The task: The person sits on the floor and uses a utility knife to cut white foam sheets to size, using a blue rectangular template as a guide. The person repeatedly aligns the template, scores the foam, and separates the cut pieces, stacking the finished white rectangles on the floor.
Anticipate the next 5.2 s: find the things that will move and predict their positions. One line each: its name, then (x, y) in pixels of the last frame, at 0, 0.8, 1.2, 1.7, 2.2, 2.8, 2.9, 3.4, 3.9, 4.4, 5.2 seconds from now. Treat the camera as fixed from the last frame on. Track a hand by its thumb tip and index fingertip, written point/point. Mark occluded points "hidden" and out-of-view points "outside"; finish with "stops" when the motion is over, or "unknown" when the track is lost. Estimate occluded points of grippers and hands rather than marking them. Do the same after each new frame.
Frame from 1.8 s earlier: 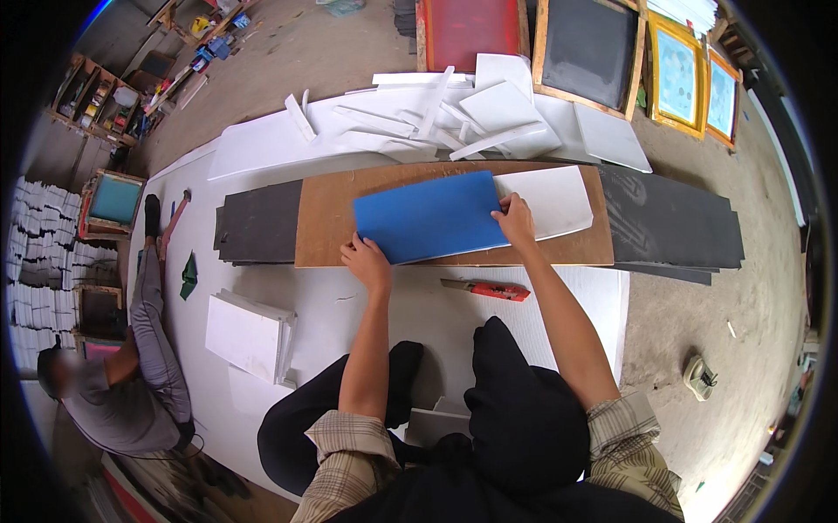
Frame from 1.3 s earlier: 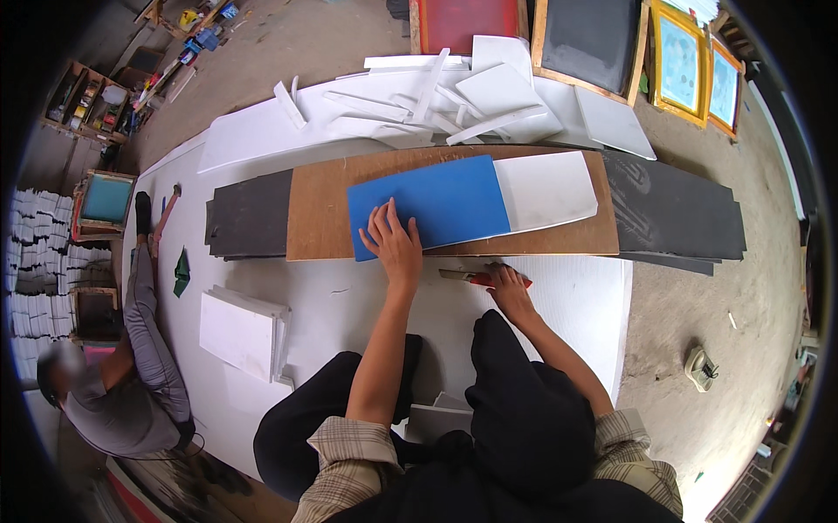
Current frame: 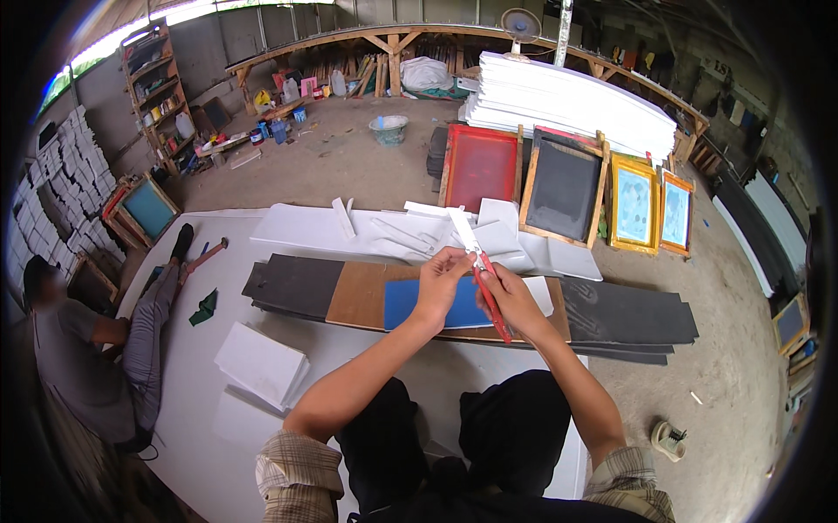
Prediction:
red utility knife: (488, 295) (501, 275) (493, 280) (519, 289) (503, 312) (492, 311) (491, 308) (488, 296) (496, 313) (508, 348) (491, 303)
white foam rectangle: (537, 295) (537, 295) (537, 295) (537, 295) (537, 295) (518, 283) (519, 280) (516, 272) stops
left hand: (472, 256)/(473, 260) (484, 252)/(483, 254) (476, 250)/(474, 256) (486, 271)/(481, 271) (479, 310)/(477, 290) (479, 335)/(478, 302) (479, 334)/(478, 299) (481, 326)/(478, 292) stops
right hand: (484, 272)/(476, 282) (503, 281)/(492, 296) (500, 299)/(487, 274) (511, 277)/(509, 280) (494, 301)/(500, 299) (482, 302)/(488, 295) (481, 299)/(486, 294) (484, 295)/(487, 285) (486, 303)/(489, 303) (500, 340)/(503, 336) (484, 295)/(485, 295)

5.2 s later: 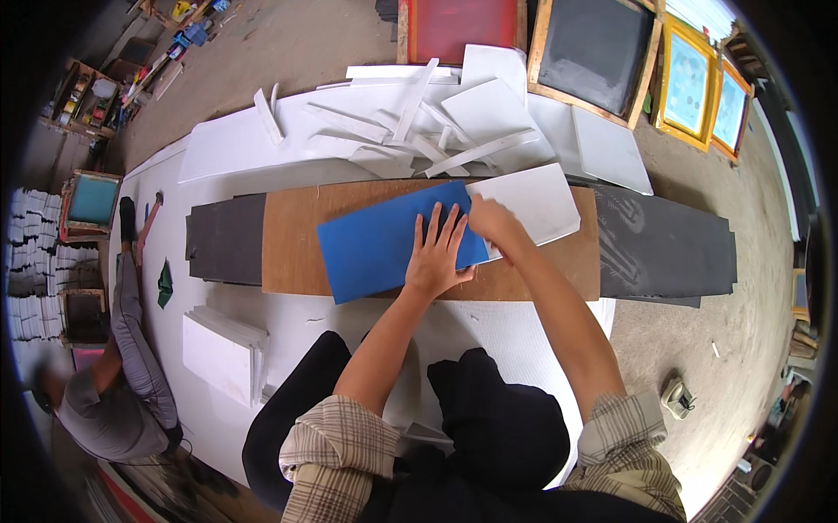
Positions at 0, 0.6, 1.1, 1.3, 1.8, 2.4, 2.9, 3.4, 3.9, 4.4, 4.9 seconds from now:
blue rectangular template: (401, 241) (395, 240) (400, 239) (406, 237) (401, 237) (401, 235) (402, 236) (396, 234) (401, 235) (319, 237) (292, 264)
red utility knife: (486, 224) (503, 241) (487, 213) (499, 235) (506, 309) (487, 205) (505, 260) (522, 234) (490, 166) (550, 157) (661, 160)
white foam rectangle: (524, 209) (516, 198) (529, 202) (529, 202) (516, 195) (529, 196) (521, 196) (516, 189) (529, 203) (484, 217) (517, 224)
left hand: (469, 269)/(463, 217) (468, 263)/(456, 214) (471, 266)/(463, 215) (474, 264)/(467, 213) (471, 262)/(462, 211) (476, 261)/(465, 209) (470, 260)/(461, 209) (471, 249)/(456, 202) (479, 260)/(495, 227) (415, 259)/(402, 235) (382, 168)/(343, 104)
right hand: (474, 214)/(478, 209) (498, 237)/(501, 232) (469, 200)/(474, 196) (486, 224)/(489, 217) (498, 304)/(500, 293) (477, 196)/(480, 191) (492, 241)/(493, 236) (513, 232)/(521, 241) (478, 174)/(491, 167) (524, 177)/(543, 155) (622, 165)/(645, 131)

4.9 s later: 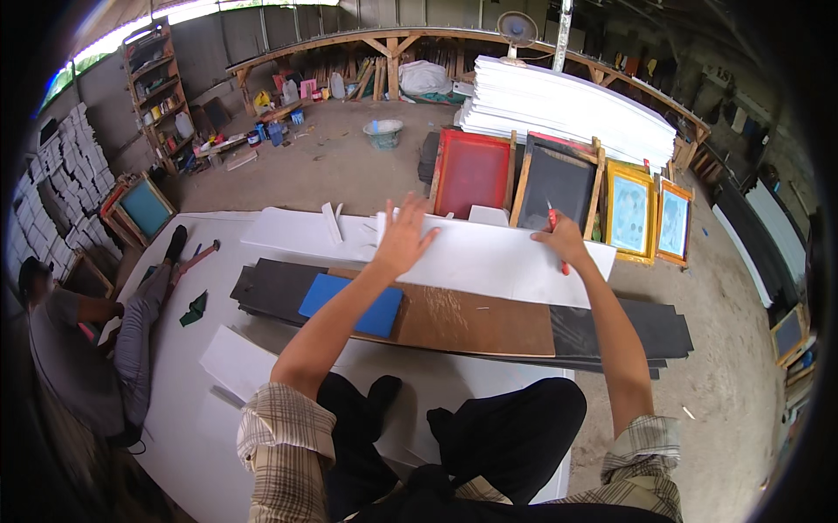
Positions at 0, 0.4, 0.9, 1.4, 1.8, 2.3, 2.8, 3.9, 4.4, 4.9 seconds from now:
red utility knife: (557, 233) (497, 250) (494, 273) (516, 317) (503, 310) (481, 319) (476, 326) (462, 331) stops
white foam rectangle: (487, 260) (435, 299) (432, 314) (401, 302) (404, 318) (401, 321) (394, 324) stops
left hand: (436, 230)/(428, 202) (459, 280)/(449, 260) (462, 296)/(450, 281) (450, 292)/(439, 280) (440, 301)/(428, 293) (452, 309)/(443, 299) (443, 316)/(443, 304) (443, 317)/(444, 305) (441, 315)/(442, 306) (455, 313)/(449, 304)
right hand: (536, 238)/(548, 223) (478, 265)/(492, 251) (473, 279)/(483, 271) (508, 306)/(509, 305) (502, 314)/(494, 309) (488, 330)/(482, 333) (482, 324)/(474, 329) (462, 349)/(470, 351) (462, 354)/(467, 353) (461, 349)/(464, 345)

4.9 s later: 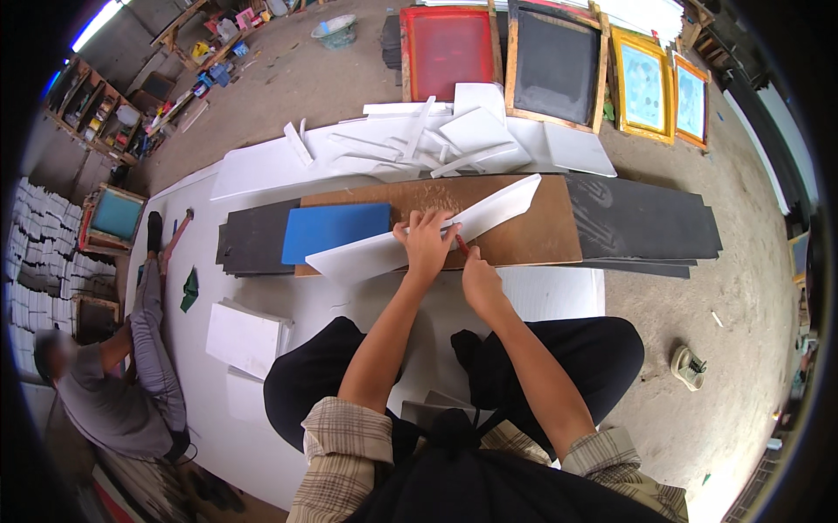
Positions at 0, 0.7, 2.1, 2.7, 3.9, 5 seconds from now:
white foam rectangle: (384, 254) (386, 254) (361, 232) (251, 257) (248, 415) (235, 412)
left hand: (458, 226)/(448, 215) (458, 234)/(449, 226) (355, 183)/(341, 170) (264, 289)/(259, 283) (294, 429)/(292, 430) (312, 299)/(305, 279)
right hand: (472, 267)/(475, 260) (471, 269)/(475, 266) (470, 243)/(478, 239) (320, 238)/(320, 242) (300, 388)/(278, 374) (464, 242)/(455, 235)

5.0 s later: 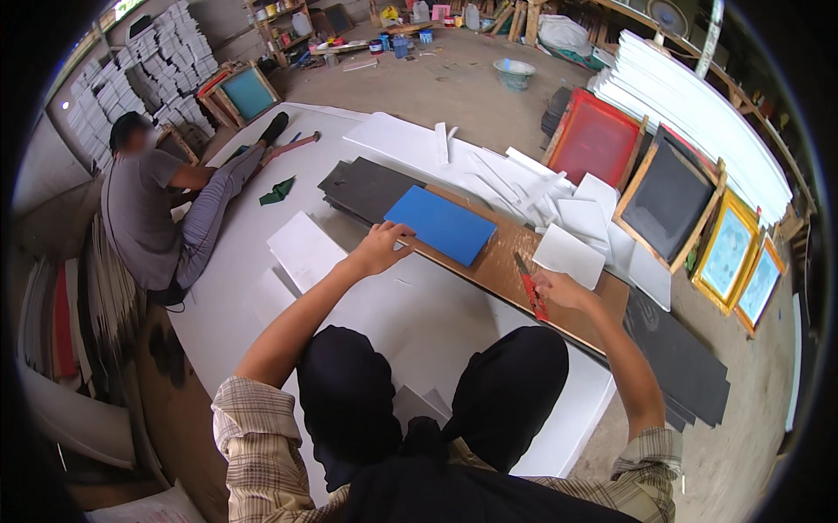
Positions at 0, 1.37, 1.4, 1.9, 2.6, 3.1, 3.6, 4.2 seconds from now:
small square white foam offcut: (570, 256) (571, 247) (570, 247) (590, 242) (646, 238) (630, 223) (618, 236) (618, 236)
long white foam sheet: (461, 163) (477, 180) (476, 179) (502, 158) (540, 119) (517, 89) (469, 53) outside
white foam strip: (441, 143) (441, 143) (441, 143) (450, 122) (453, 85) (409, 56) (336, 40) hidden
left hand: (410, 251)/(414, 234) (465, 183)/(468, 190) (463, 182)/(466, 189) (481, 148)/(477, 149) (522, 97)/(520, 99) (492, 64)/(489, 68) (426, 23)/(421, 32) outside
right hand: (539, 287)/(534, 279) (545, 230)/(549, 224) (543, 229)/(547, 223) (552, 231)/(562, 207) (601, 188)/(613, 168) (579, 163)/(588, 143) (553, 109)/(558, 99) (587, 43)/(588, 29)

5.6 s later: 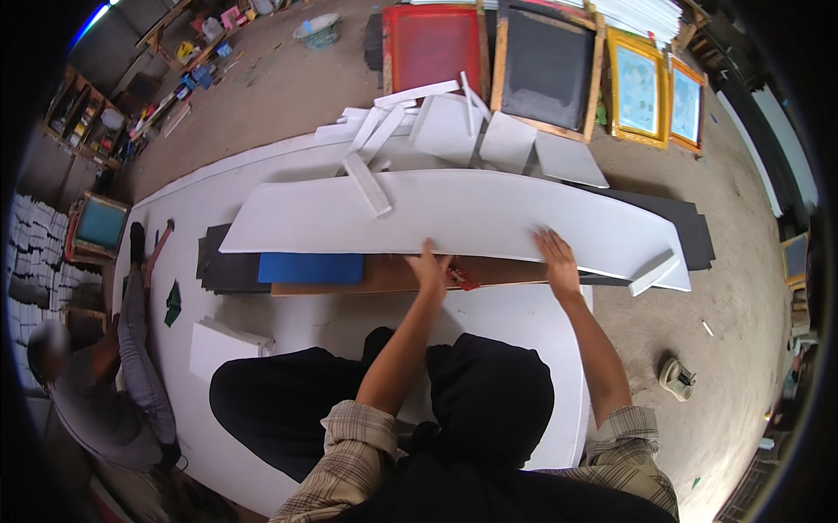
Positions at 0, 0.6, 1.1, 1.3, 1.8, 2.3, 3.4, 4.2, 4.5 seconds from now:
blue rectangular template: (310, 267) (310, 267) (310, 267) (310, 267) (310, 267) (310, 267) (324, 271) (316, 271) (223, 268)
red utility knife: (461, 278) (461, 278) (461, 278) (461, 278) (459, 270) (457, 262) (448, 223) (396, 228) (397, 227)
long white foam sheet: (465, 213) (457, 220) (430, 223) (428, 222) (435, 222) (459, 209) (446, 211) (396, 208) (407, 207)
white foam strip: (368, 184) (385, 189) (373, 181) (402, 147) (408, 160) hidden hidden hidden hidden
left hand: (431, 239)/(413, 237) (432, 261)/(420, 259) (350, 266)/(340, 257) (355, 272)/(339, 265) (360, 269)/(339, 279) (385, 245)/(372, 247) (320, 279)/(311, 281) (263, 267)/(264, 270) (197, 281)/(193, 289)
right hand: (553, 258)/(537, 233) (527, 256)/(515, 223) (404, 238)/(389, 223) (451, 186)/(440, 167) (443, 282)/(434, 263) (453, 274)/(450, 253) (454, 240)/(458, 217) (410, 242)/(413, 222) (408, 240)/(413, 219)

